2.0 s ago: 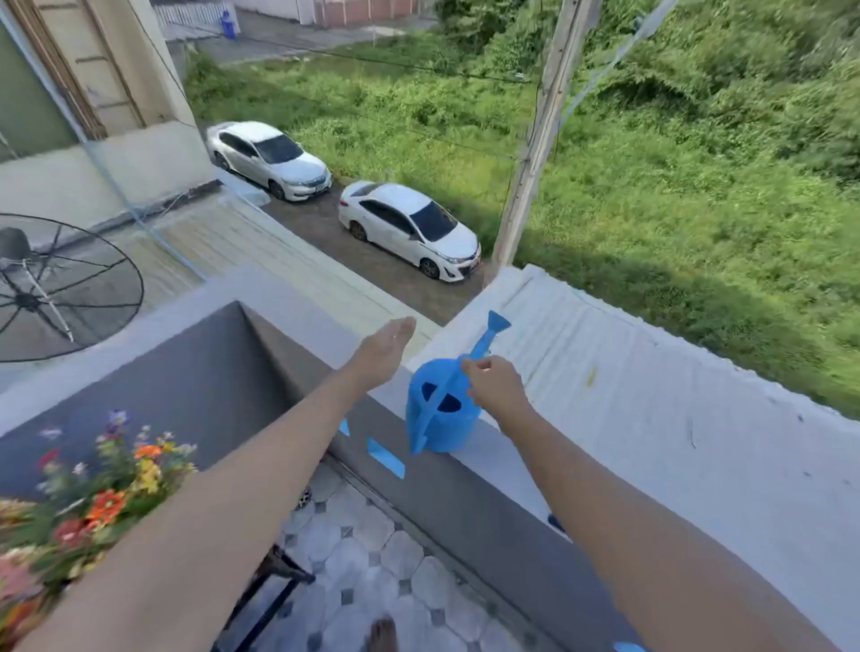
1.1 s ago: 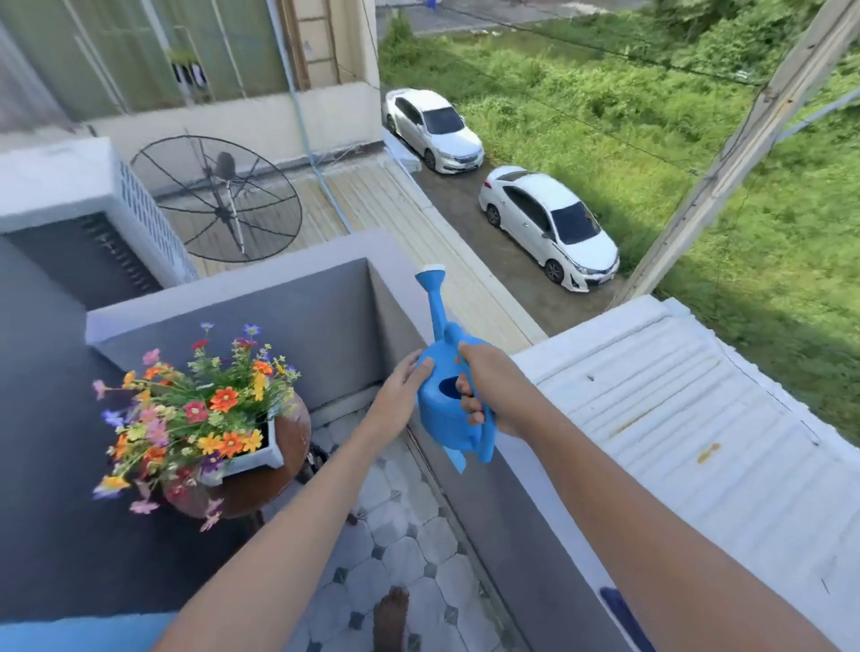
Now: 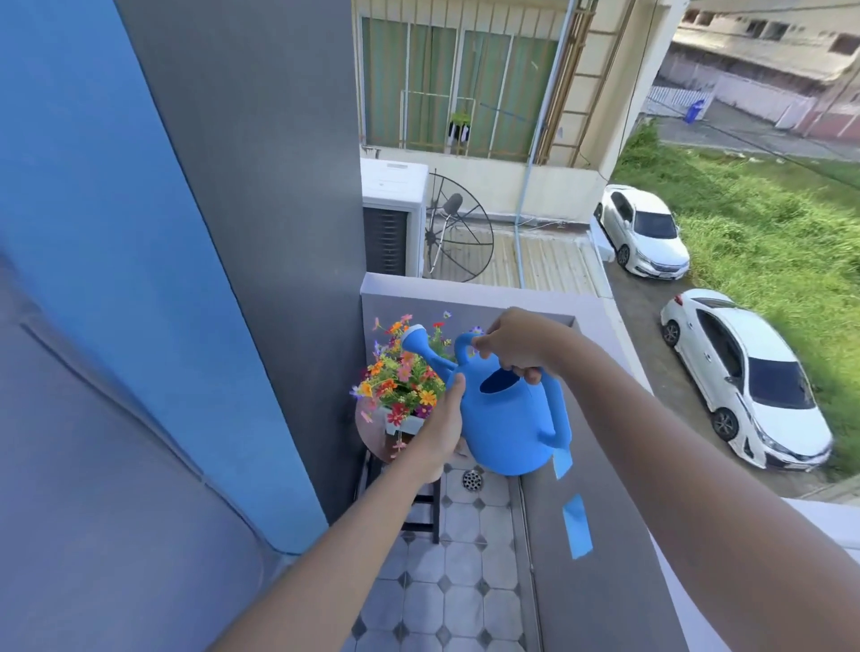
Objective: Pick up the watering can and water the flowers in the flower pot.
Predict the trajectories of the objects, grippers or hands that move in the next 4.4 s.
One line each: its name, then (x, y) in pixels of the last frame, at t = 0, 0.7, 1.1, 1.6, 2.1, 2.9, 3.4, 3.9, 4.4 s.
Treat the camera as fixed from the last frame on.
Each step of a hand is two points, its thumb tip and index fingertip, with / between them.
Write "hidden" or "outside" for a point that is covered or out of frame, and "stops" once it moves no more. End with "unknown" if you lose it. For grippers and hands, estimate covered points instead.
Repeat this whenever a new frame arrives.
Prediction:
blue watering can: (505, 410) (493, 373) (502, 360) (561, 380) (557, 406) (519, 432) (522, 430) (469, 411) (502, 394)
left hand: (464, 375)/(489, 380) (451, 338)/(469, 345) (459, 325)/(478, 332) (523, 334)/(539, 351) (510, 363)/(527, 377) (472, 390)/(489, 399) (469, 400)/(485, 406) (419, 388)/(437, 391) (453, 358)/(472, 367)
right hand: (486, 345)/(495, 362) (469, 311)/(474, 318) (478, 300)/(489, 312) (543, 316)/(553, 330) (529, 338)/(541, 353) (486, 361)/(501, 376) (481, 364)/(496, 382) (428, 350)/(444, 363) (467, 326)/(480, 343)

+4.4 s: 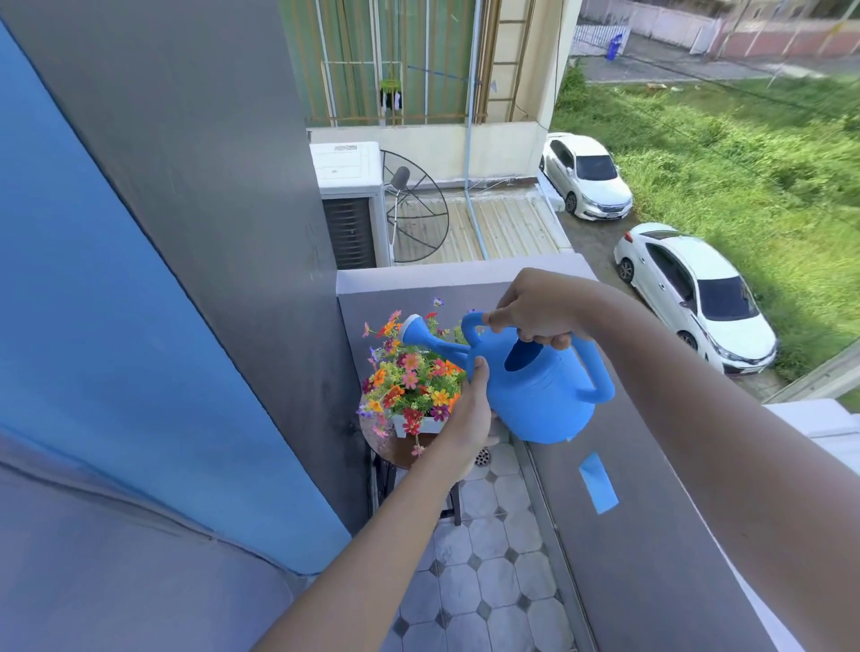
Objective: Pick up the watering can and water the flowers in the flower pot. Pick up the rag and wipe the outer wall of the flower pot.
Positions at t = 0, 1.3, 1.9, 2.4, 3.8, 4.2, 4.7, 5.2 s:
blue watering can: (536, 383) (695, 460) (799, 538) (790, 544) (785, 550) stops
dark blue rag: hidden hidden outside outside outside outside (630, 523) (565, 467)
left hand: (480, 356)/(497, 360) (715, 416)/(699, 426) (795, 508)/(786, 509) (806, 512)/(804, 512) outside outside (526, 457)/(535, 470) (464, 428)/(467, 425)
right hand: (492, 320)/(508, 335) (757, 412)/(753, 428) outside/(848, 516) outside/(837, 531) outside outside (644, 504)/(635, 527) (572, 458)/(564, 459)

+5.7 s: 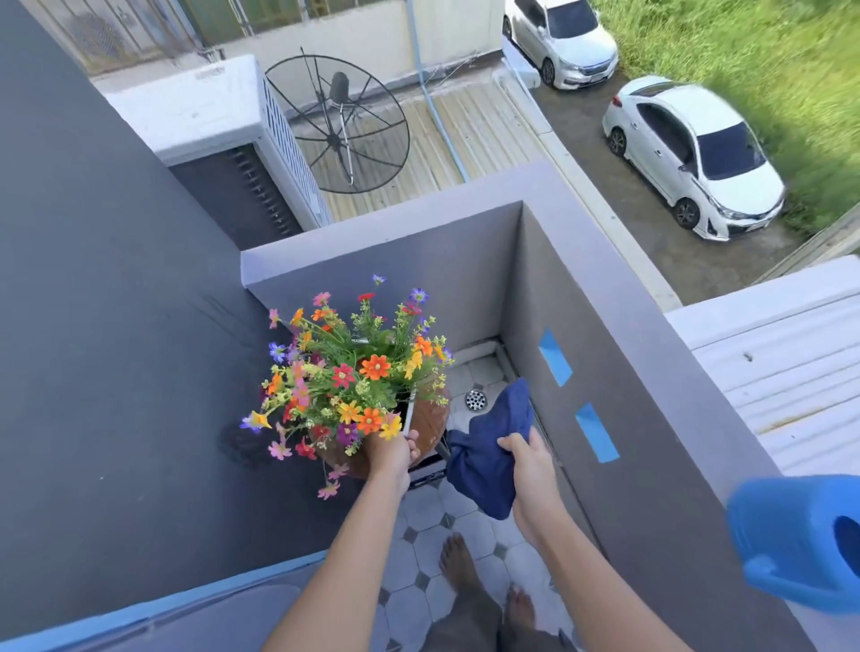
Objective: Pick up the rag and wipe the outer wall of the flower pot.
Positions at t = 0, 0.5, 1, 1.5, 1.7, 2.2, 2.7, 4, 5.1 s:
white pot of colorful flowers: (360, 384) (361, 366) (343, 330) (306, 266) (305, 244) (363, 237) (409, 251) (404, 209) (407, 221)
dark blue rag: (489, 452) (496, 408) (481, 394) (440, 383) (444, 406) (483, 366) (567, 316) (508, 382) (566, 305)
left hand: (396, 444)/(406, 429) (364, 436)/(359, 438) (370, 430)/(352, 444) (333, 378)/(307, 380) (350, 359)/(328, 360) (400, 367)/(382, 364) (432, 391)/(416, 390) (422, 344)/(427, 364) (424, 355)/(419, 364)
right hand: (500, 442)/(497, 428) (488, 405)/(502, 385) (472, 370)/(480, 330) (438, 436)/(426, 410) (447, 420)/(438, 394) (506, 317)/(509, 285) (603, 244)/(590, 229) (536, 306)/(538, 288) (600, 228)/(584, 213)

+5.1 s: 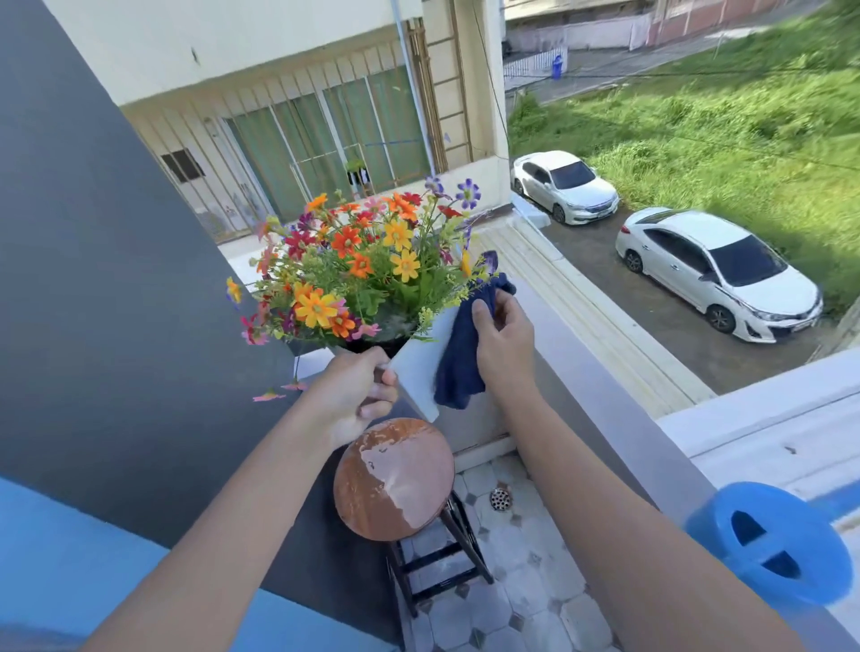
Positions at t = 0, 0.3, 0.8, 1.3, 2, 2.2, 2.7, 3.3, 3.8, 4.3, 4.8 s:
white pot of colorful flowers: (376, 304) (387, 310) (401, 299) (405, 314) (413, 316) (399, 329) (379, 304) (367, 302) (347, 287) (356, 286) (365, 285)
dark blue rag: (468, 344) (491, 334) (496, 352) (495, 383) (465, 406) (463, 400) (463, 344) (464, 326) (417, 347) (424, 357) (465, 323)
left hand: (385, 367)/(377, 364) (377, 373)/(364, 370) (341, 355)/(343, 359) (344, 353)/(351, 370) (425, 359)/(406, 376) (415, 375)/(418, 388) (389, 358)/(395, 373) (378, 356)/(386, 364) (356, 345)/(351, 344) (368, 347)/(377, 351) (373, 341)/(386, 348)
right hand: (477, 303)/(477, 298) (498, 291)/(490, 295) (486, 289)/(484, 303) (480, 324)/(493, 328) (476, 341)/(499, 354) (466, 355)/(482, 364) (458, 325)/(456, 314) (463, 291)/(453, 286) (412, 379)/(414, 373) (419, 379)/(419, 369) (469, 306)/(473, 294)

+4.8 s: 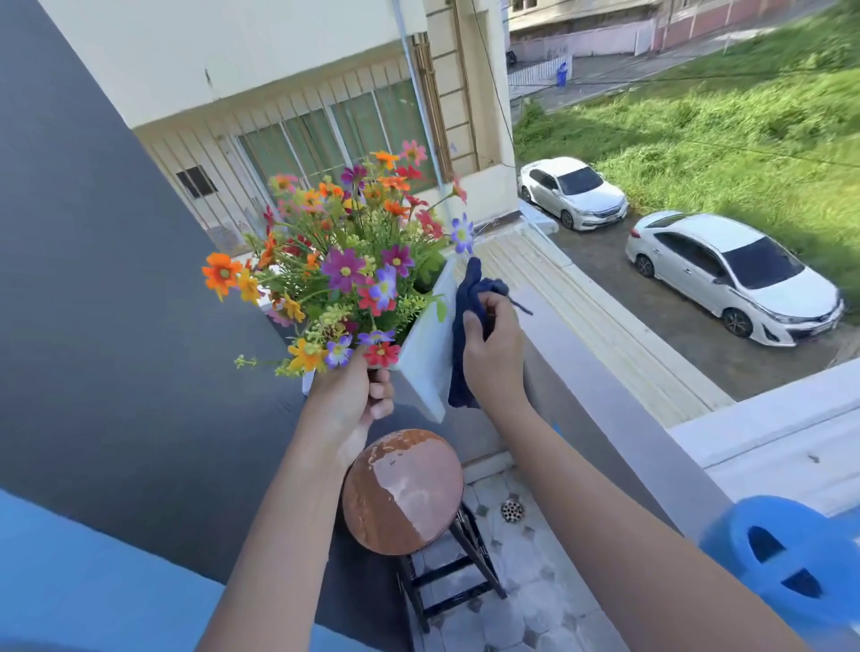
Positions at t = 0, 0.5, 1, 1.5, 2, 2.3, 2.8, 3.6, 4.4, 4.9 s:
white pot of colorful flowers: (365, 298) (352, 302) (364, 333) (394, 344) (395, 350) (398, 328) (396, 325) (393, 336) (366, 300) (365, 296)
dark blue rag: (468, 333) (431, 378) (469, 350) (505, 389) (506, 419) (484, 418) (464, 421) (486, 347) (433, 397) (466, 339)
left hand: (375, 354)/(386, 361) (357, 368)/(358, 366) (373, 399)/(376, 400) (340, 392)/(332, 400) (314, 381)/(306, 400) (304, 334)/(310, 362) (416, 363)/(432, 385) (392, 391)/(395, 396) (370, 364)/(376, 363) (380, 359)/(376, 363)
right hand: (471, 317)/(475, 304) (424, 380)/(426, 377) (475, 310)/(470, 302) (473, 319)/(483, 332) (465, 336)/(488, 341) (466, 323)/(499, 336) (453, 341)/(477, 362) (491, 291)/(487, 287) (435, 367)/(428, 357) (476, 299)/(470, 289)

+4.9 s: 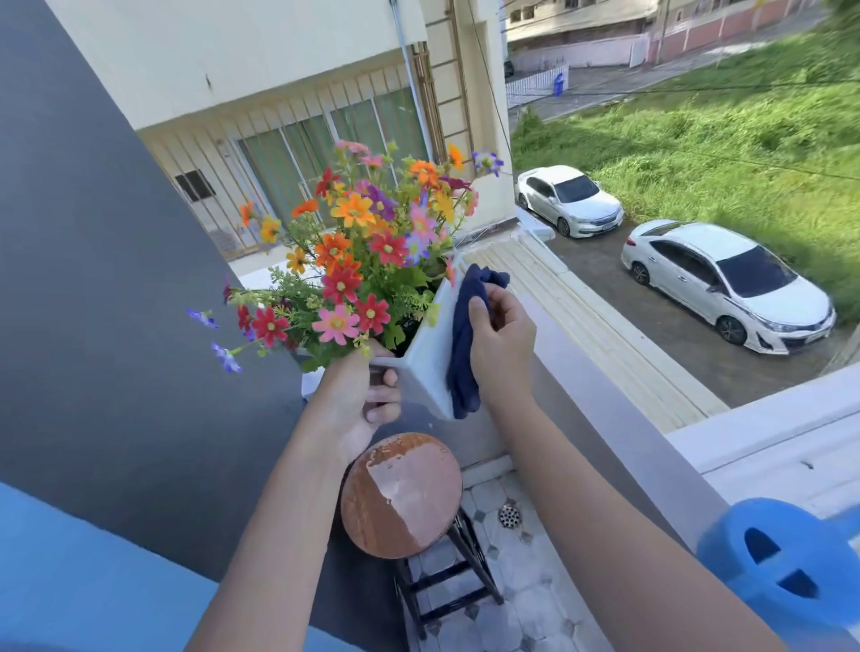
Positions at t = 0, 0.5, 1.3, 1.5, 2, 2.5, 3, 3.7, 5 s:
white pot of colorful flowers: (370, 298) (355, 308) (380, 311) (396, 314) (394, 308) (391, 307) (373, 310) (323, 312) (322, 312)
dark blue rag: (468, 341) (445, 372) (481, 335) (500, 345) (488, 385) (466, 394) (439, 408) (408, 383) (410, 360)
left hand: (383, 360)/(380, 364) (375, 366)/(364, 372) (398, 372)/(398, 380) (389, 375)/(384, 384) (336, 336)/(324, 369) (296, 348)/(309, 355) (387, 333)/(342, 372) (350, 366)/(363, 365) (335, 361)/(344, 362)
right hand: (478, 302)/(472, 292) (443, 369)/(438, 361) (493, 289)/(483, 283) (498, 281)/(491, 278) (456, 314)/(475, 306) (458, 311)/(470, 311) (434, 334)/(463, 345) (396, 370)/(404, 320) (411, 318)/(413, 307)

